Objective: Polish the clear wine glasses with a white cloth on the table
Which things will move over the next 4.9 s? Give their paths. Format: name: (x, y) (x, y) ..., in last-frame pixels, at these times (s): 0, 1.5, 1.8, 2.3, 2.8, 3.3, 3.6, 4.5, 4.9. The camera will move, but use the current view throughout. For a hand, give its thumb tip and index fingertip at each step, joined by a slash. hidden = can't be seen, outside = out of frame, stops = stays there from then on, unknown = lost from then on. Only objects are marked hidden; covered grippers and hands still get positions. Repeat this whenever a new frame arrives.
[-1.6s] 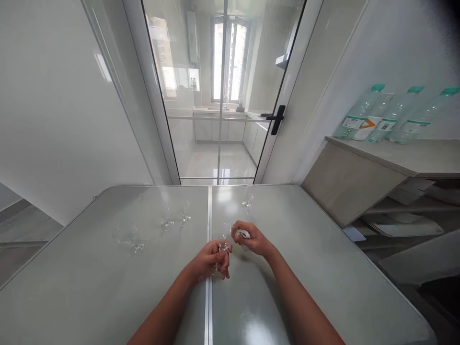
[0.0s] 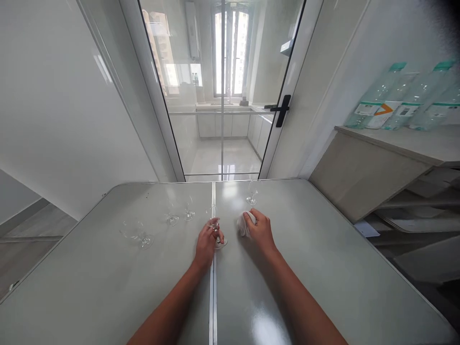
white cloth: (245, 224) (245, 237) (232, 221) (233, 217) (237, 233) (239, 238) (243, 237) (240, 228) (239, 233)
clear wine glass: (215, 229) (240, 243) (226, 226) (228, 224) (234, 237) (235, 242) (238, 240) (236, 232) (235, 236)
left hand: (213, 226)/(219, 220) (235, 251)/(234, 253) (226, 234)/(225, 241) (224, 238)/(225, 237) (228, 246)/(230, 247) (233, 245)/(232, 253) (231, 247)/(233, 243) (228, 244)/(232, 241) (232, 245)/(235, 244)
right hand: (245, 212)/(248, 223) (252, 221)/(241, 235) (239, 215)/(229, 212) (237, 227)/(230, 218) (238, 231)/(230, 223) (246, 228)/(235, 226) (246, 211)/(238, 222) (252, 210)/(243, 210) (243, 213)/(235, 214)

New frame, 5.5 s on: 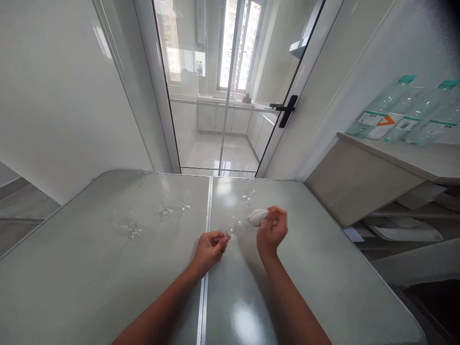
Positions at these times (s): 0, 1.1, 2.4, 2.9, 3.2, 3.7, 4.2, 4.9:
white cloth: (258, 218) (227, 223) (229, 226) (234, 217) (225, 227) (231, 224) (225, 240) (271, 215)
clear wine glass: (231, 231) (221, 221) (214, 230) (204, 228) (212, 237) (212, 233) (211, 229) (280, 202)
left hand: (230, 234)/(229, 242) (223, 230)/(223, 241) (214, 230)/(208, 213) (217, 234)/(201, 217) (224, 243)/(210, 223) (222, 236)/(208, 220) (222, 233)/(207, 217) (231, 246)/(213, 249)
right hand: (270, 211)/(264, 210) (218, 227)/(219, 226) (224, 224)/(222, 230) (234, 213)/(229, 214) (217, 225)/(217, 231) (229, 219)/(231, 230) (221, 241)/(216, 241) (271, 201)/(269, 206)

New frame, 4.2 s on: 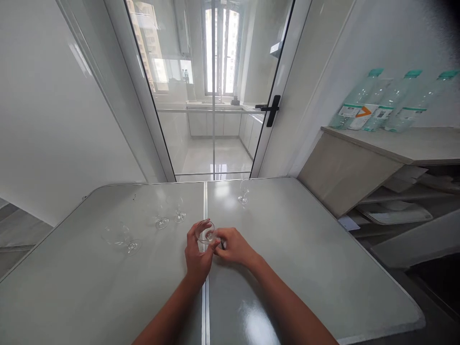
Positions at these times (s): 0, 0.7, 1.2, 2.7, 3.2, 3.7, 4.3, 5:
white cloth: (221, 245) (267, 214) (264, 208) (235, 234) (224, 228) (216, 239) (236, 217) (224, 226)
clear wine glass: (207, 236) (274, 200) (265, 193) stops
clear wine glass: (180, 209) (180, 209) (180, 209) (214, 239) (211, 232) (194, 232) (197, 231) (217, 235)
left hand: (217, 239)/(202, 224) (227, 250)/(210, 256) (229, 250)/(211, 256) (202, 225)/(216, 229) (223, 235)/(220, 230) (211, 230)/(210, 230) (210, 227)/(208, 229) (224, 244)/(217, 227)
right hand: (217, 246)/(213, 247) (265, 201)/(264, 206) (260, 195)/(260, 197) (220, 219)/(225, 223) (234, 235)/(223, 206) (221, 245)/(219, 232) (242, 208)/(247, 221) (232, 229)/(223, 228)

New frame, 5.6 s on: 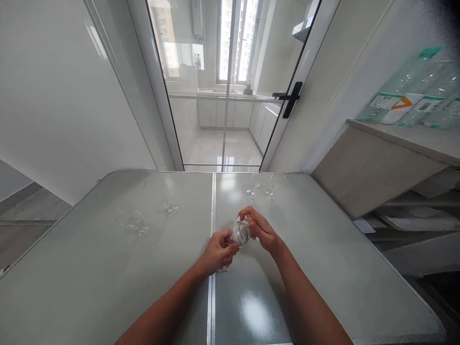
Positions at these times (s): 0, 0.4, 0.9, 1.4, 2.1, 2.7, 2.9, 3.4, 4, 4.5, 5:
white cloth: (242, 232) (238, 227) (238, 223) (245, 226) (236, 225) (252, 215) (254, 199) (241, 203) (243, 210) (222, 224) (236, 218)
clear wine glass: (236, 238) (233, 232) (231, 229) (237, 235) (231, 229) (241, 227) (232, 228) (234, 234) (225, 221) (233, 229) (230, 224)
left hand: (239, 243)/(238, 245) (238, 240)/(233, 228) (238, 238)/(233, 230) (230, 230)/(241, 246) (239, 238)/(235, 237) (232, 235)/(247, 240) (230, 234)/(236, 222) (230, 244)/(239, 234) (224, 227)/(231, 221) (226, 233)/(235, 248) (233, 236)/(228, 240)
right hand: (248, 222)/(241, 223) (240, 211)/(240, 217) (260, 204)/(239, 214) (261, 207)/(243, 215) (242, 209)/(236, 218) (265, 199)/(259, 203) (265, 196)/(265, 190) (246, 202)/(243, 206) (251, 205)/(246, 205) (241, 231)/(229, 218) (229, 220)/(231, 215)

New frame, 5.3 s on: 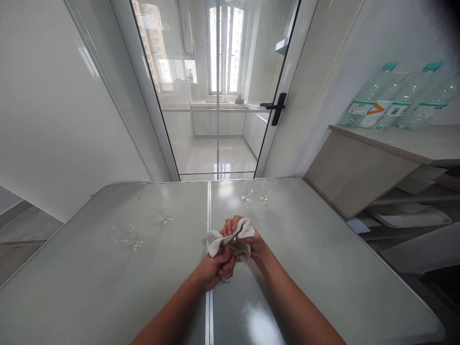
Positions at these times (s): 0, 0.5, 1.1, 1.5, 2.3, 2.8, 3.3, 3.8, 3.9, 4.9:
white cloth: (230, 238) (226, 227) (223, 229) (229, 229) (223, 246) (221, 241) (233, 229) (231, 224) (233, 223) (228, 261)
clear wine glass: (231, 241) (228, 233) (230, 227) (232, 223) (223, 227) (212, 235) (210, 229) stops
left hand: (230, 245)/(234, 258) (226, 237)/(225, 255) (230, 239)/(230, 241) (230, 238)/(229, 239) (213, 232)/(210, 221) (207, 233)/(210, 219) (205, 231)/(201, 219) (202, 230)/(199, 218) (204, 231)/(201, 219) (204, 232)/(206, 218)
right hand: (242, 239)/(236, 231) (227, 233)/(224, 223) (225, 221)/(228, 219) (227, 220)/(229, 215) (214, 240)/(222, 237) (220, 239)/(223, 243) (227, 227)/(221, 224) (247, 208)/(240, 204) (242, 209)/(237, 209) (219, 237)/(218, 244)

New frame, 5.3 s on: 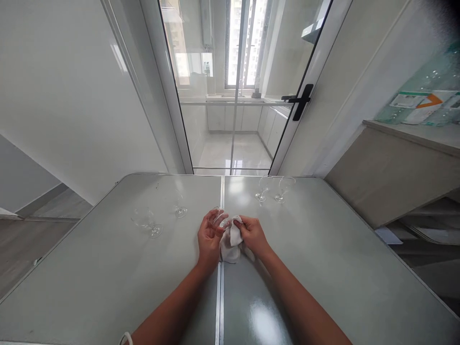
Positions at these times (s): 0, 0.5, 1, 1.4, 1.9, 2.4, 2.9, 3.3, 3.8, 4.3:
white cloth: (233, 241) (239, 233) (246, 218) (233, 245) (257, 228) (253, 228) (252, 232) (257, 238) (246, 244) (229, 252)
clear wine glass: (221, 225) (235, 236) (224, 225) (224, 225) (265, 202) (258, 202) (251, 201) (245, 204) stops
clear wine glass: (180, 205) (180, 205) (180, 205) (180, 205) (180, 205) (180, 205) (180, 205) (180, 205) (180, 205) (221, 226)
left hand: (221, 226)/(215, 212) (238, 246)/(229, 225) (227, 232)/(215, 214) (227, 231)/(215, 214) (228, 230)/(231, 224) (230, 229)/(236, 231) (232, 227)/(236, 232) (232, 228)/(222, 243) (226, 222)/(222, 236) (213, 216)/(230, 225)
right hand: (233, 220)/(237, 232) (235, 226)/(236, 228) (252, 211)/(249, 214) (226, 235)/(224, 229) (260, 209)/(257, 211) (254, 210)/(252, 210) (251, 213)/(249, 211) (257, 217)/(260, 218) (177, 212)/(174, 199) (230, 213)/(234, 218)

